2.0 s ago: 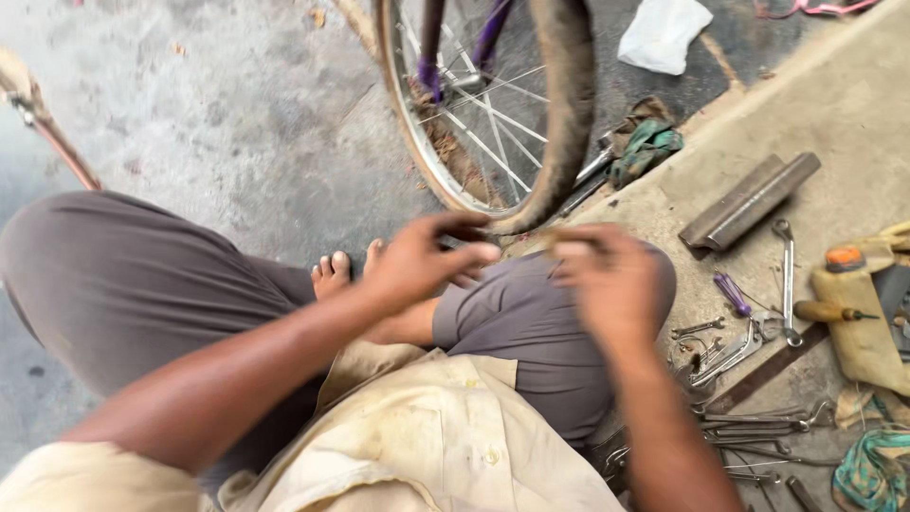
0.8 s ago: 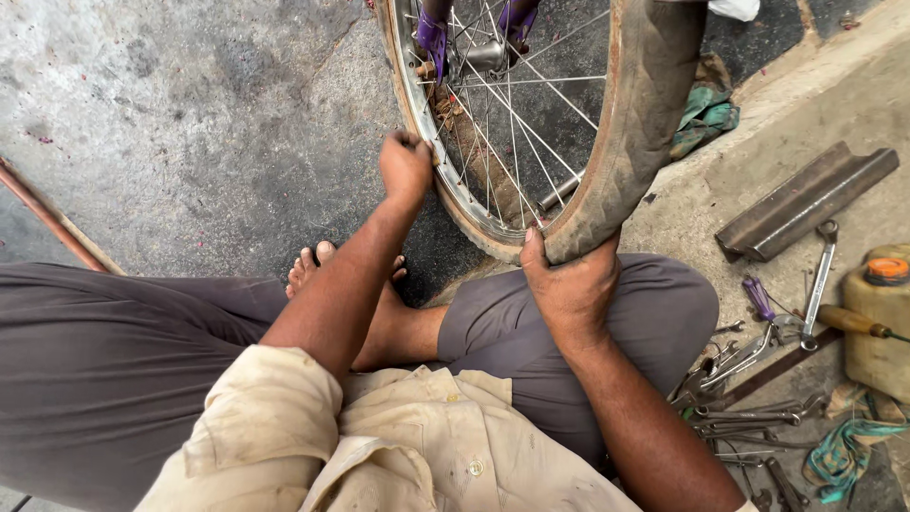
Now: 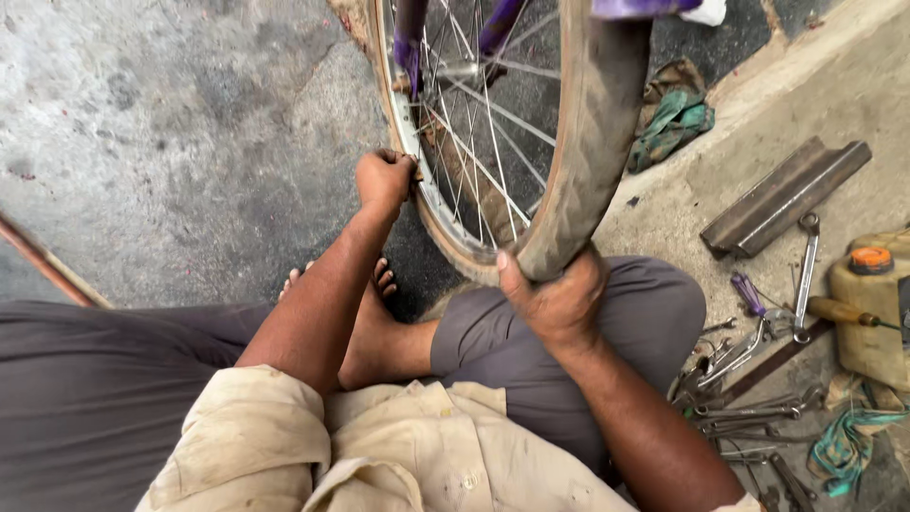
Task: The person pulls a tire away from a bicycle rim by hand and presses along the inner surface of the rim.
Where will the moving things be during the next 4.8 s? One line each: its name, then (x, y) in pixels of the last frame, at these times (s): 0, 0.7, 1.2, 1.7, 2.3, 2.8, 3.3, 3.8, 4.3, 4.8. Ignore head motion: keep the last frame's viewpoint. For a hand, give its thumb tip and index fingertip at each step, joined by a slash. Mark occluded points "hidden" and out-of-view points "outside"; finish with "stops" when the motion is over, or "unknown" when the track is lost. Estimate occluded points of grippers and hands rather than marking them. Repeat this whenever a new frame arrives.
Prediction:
purple bicycle with spoked wheel: (483, 71) (485, 65) (484, 75) (477, 73) (482, 68) (478, 69) (484, 70) (455, 74) (432, 66) (464, 68)
small yellow-brown sandpaper piece: (411, 166) (409, 160) (405, 144) (415, 159) hidden hidden (423, 162) hidden hidden hidden
left hand: (406, 154)/(401, 161) (405, 140)/(398, 146) (405, 132)/(407, 144) (415, 142)/(410, 150) (408, 121)/(406, 125) (407, 107)/(402, 110) (417, 139)/(405, 139) (411, 123)/(402, 127) (415, 95)/(404, 92) (430, 131)/(417, 132)
right hand: (501, 256)/(538, 224) (510, 265)/(547, 226) (514, 268)/(550, 245) (521, 270)/(553, 252) (490, 278)/(508, 240) (511, 252)/(542, 233) (515, 257)/(542, 229) (535, 255)/(563, 229) (546, 259)/(565, 235) (516, 277)/(535, 250)

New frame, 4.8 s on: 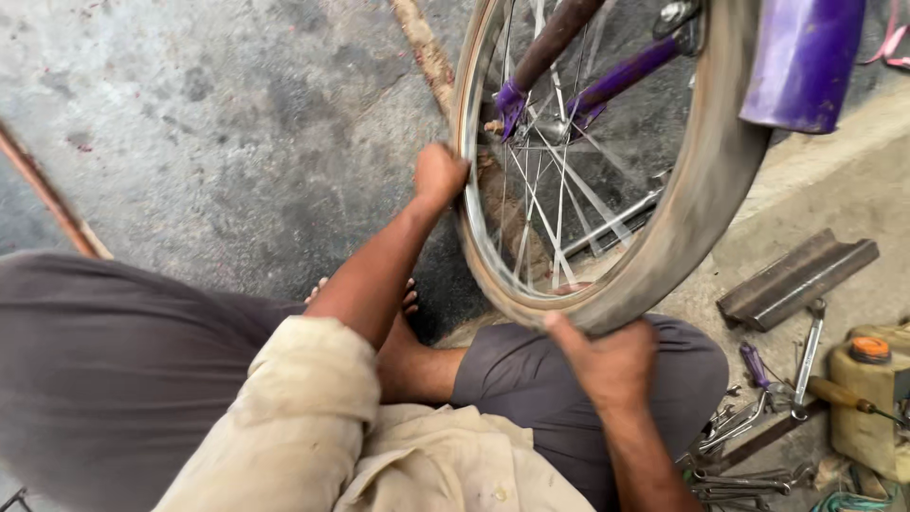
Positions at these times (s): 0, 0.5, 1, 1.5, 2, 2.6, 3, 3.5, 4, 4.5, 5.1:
purple bicycle with spoked wheel: (562, 131) (561, 146) (554, 145) (558, 136) (570, 151) (566, 157) (570, 147) (571, 147) (564, 135) (566, 149) (537, 180)
small yellow-brown sandpaper piece: hidden (463, 213) (462, 211) (461, 209) (466, 211) (466, 205) (466, 200) (459, 203) (430, 180) (391, 149) (479, 284)
left hand: (465, 162)/(452, 161) (463, 184)/(453, 190) (458, 170)/(450, 171) (462, 196)/(454, 201) (464, 203)/(455, 209) (465, 181)/(462, 187) (470, 180)/(463, 186) (462, 189)/(458, 194) (461, 171)/(453, 175) (395, 132)/(394, 139) (440, 322)/(425, 280)
right hand: (552, 316)/(571, 293) (575, 308)/(617, 282) (573, 307)/(618, 290) (526, 325)/(568, 294) (582, 327)/(601, 312) (578, 328)/(608, 311) (579, 317)/(611, 298) (523, 331)/(549, 309) (577, 306)/(600, 297) (525, 318)/(564, 282) (495, 270)/(486, 267)

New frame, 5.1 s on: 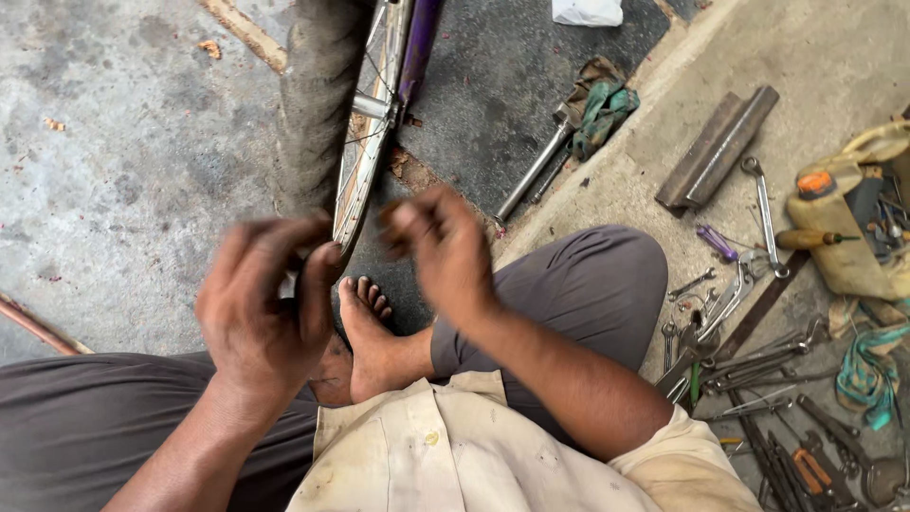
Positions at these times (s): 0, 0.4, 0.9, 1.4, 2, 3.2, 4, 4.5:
purple bicycle with spoked wheel: (367, 102) (342, 57) (311, 31) (294, 21) (299, 13) (309, 26) (296, 26) (298, 26)
small yellow-brown sandpaper piece: (394, 228) (401, 153) (387, 156) (379, 172) hidden (380, 188) (393, 169) (395, 161)
left hand: (343, 247)/(309, 208) (257, 128)/(197, 14) (255, 52)/outside (254, 49)/outside (298, 79)/(227, 6) (271, 64)/(219, 3) (263, 69)/(213, 3) (274, 64)/(225, 13)
right hand: (400, 209)/(397, 213) (407, 151)/(404, 149) (378, 161)/(383, 146) (382, 171)/(376, 163) (399, 158)/(394, 162) (383, 172)/(382, 177) (391, 159)/(389, 163) (393, 154)/(388, 164)

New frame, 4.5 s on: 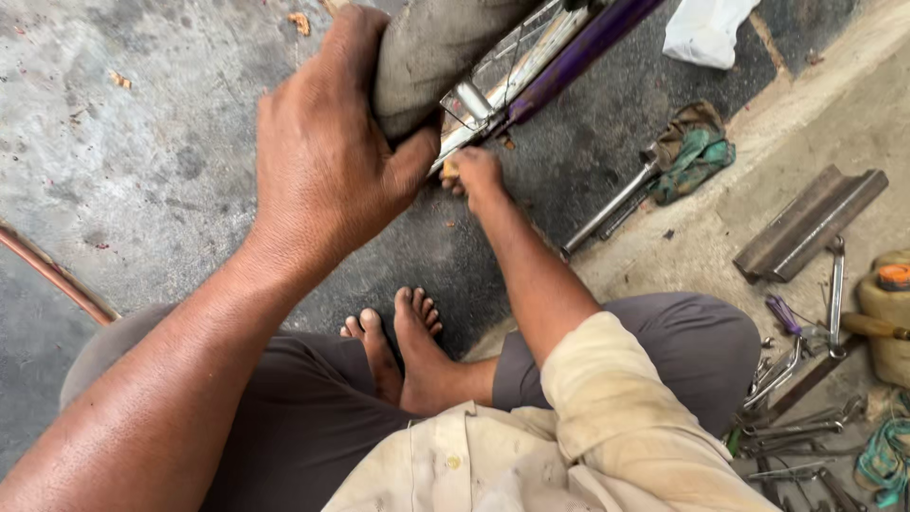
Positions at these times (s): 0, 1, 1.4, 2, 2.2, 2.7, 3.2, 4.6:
purple bicycle with spoked wheel: (469, 92) (462, 94) (462, 100) (462, 94) (464, 103) (465, 100) (463, 94) (452, 101)
small yellow-brown sandpaper piece: (449, 171) (403, 220) (422, 200) (403, 213) (421, 209) (428, 195) (419, 202) hidden
left hand: (423, 122)/(390, 67) (406, 111)/(380, 29) (405, 118)/(380, 24) (406, 118)/(384, 25) (400, 121)/(379, 24) (402, 120)/(376, 40) (403, 121)/(380, 27) (406, 126)/(370, 22)
right hand: (449, 164)/(441, 173) (409, 189)/(403, 199) (412, 183)/(408, 192) (403, 188)/(400, 198) (412, 187)/(407, 193) (418, 181)/(414, 191) (416, 178)/(414, 189) (420, 188)/(425, 190)

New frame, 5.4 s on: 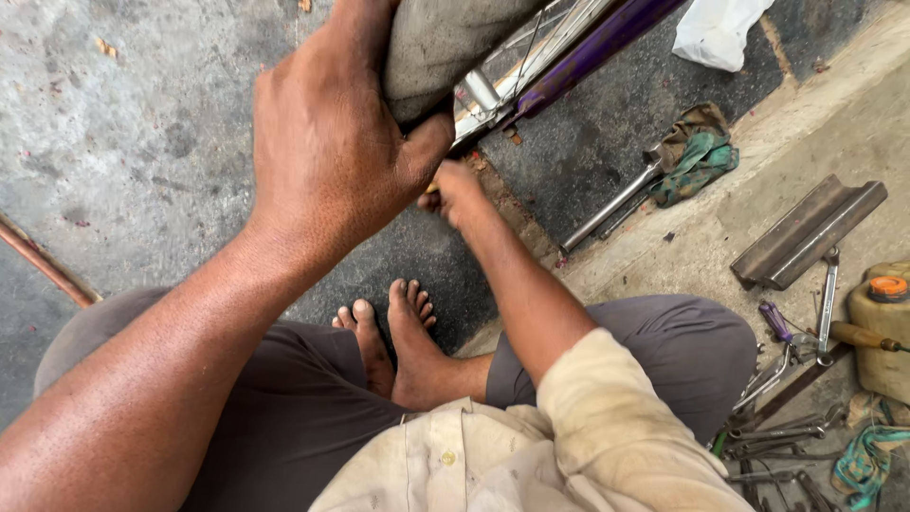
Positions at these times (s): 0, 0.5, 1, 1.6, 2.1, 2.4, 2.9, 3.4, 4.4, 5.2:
small yellow-brown sandpaper piece: (431, 186) (435, 186) (440, 185) (404, 217) (399, 222) (392, 218) (381, 218) (386, 221) (390, 211) (401, 206)
left hand: (425, 101)/outside (432, 104)/outside (432, 112)/(412, 10) (428, 102)/(407, 3) (434, 104)/(415, 7) (434, 107)/outside (438, 98)/outside (442, 103)/outside (434, 94)/outside (435, 100)/(418, 7)
right hand: (434, 156)/(430, 164) (420, 171)/(420, 176) (433, 159)/(431, 165) (390, 184)/(390, 194) (398, 177)/(392, 194) (397, 180)/(396, 193) (382, 188)/(385, 198) (380, 189)/(384, 195) (385, 183)/(383, 195) (394, 181)/(392, 190)

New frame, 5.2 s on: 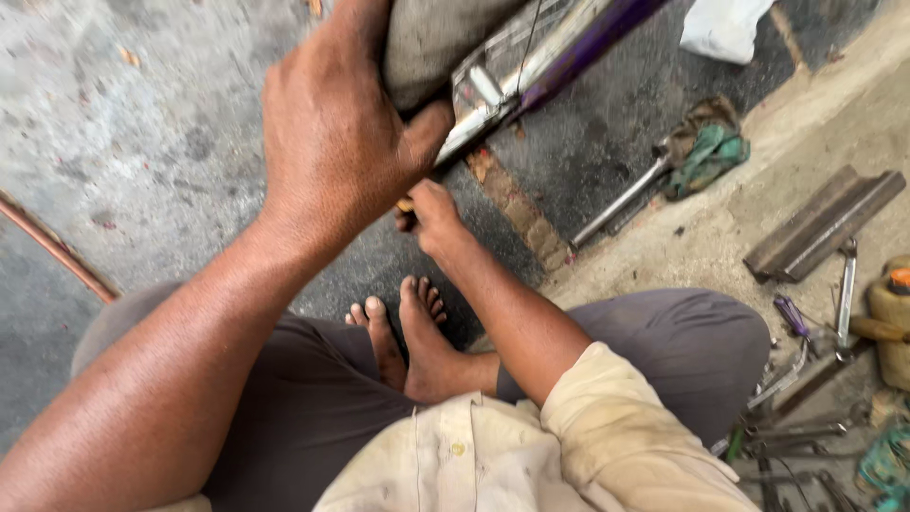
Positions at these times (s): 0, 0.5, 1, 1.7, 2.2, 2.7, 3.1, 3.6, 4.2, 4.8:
small yellow-brown sandpaper piece: (405, 206) (380, 247) (493, 144) (452, 167) hidden hidden hidden (445, 163) hidden hidden
right hand: (398, 182)/(396, 191) (383, 214)/(384, 217) (501, 136)/(494, 136) (454, 164)/(453, 164) (435, 161)/(433, 164) (429, 160)/(433, 159) (449, 173)/(450, 166) (440, 177)/(450, 154) (443, 168)/(445, 163) (442, 174)/(445, 168)

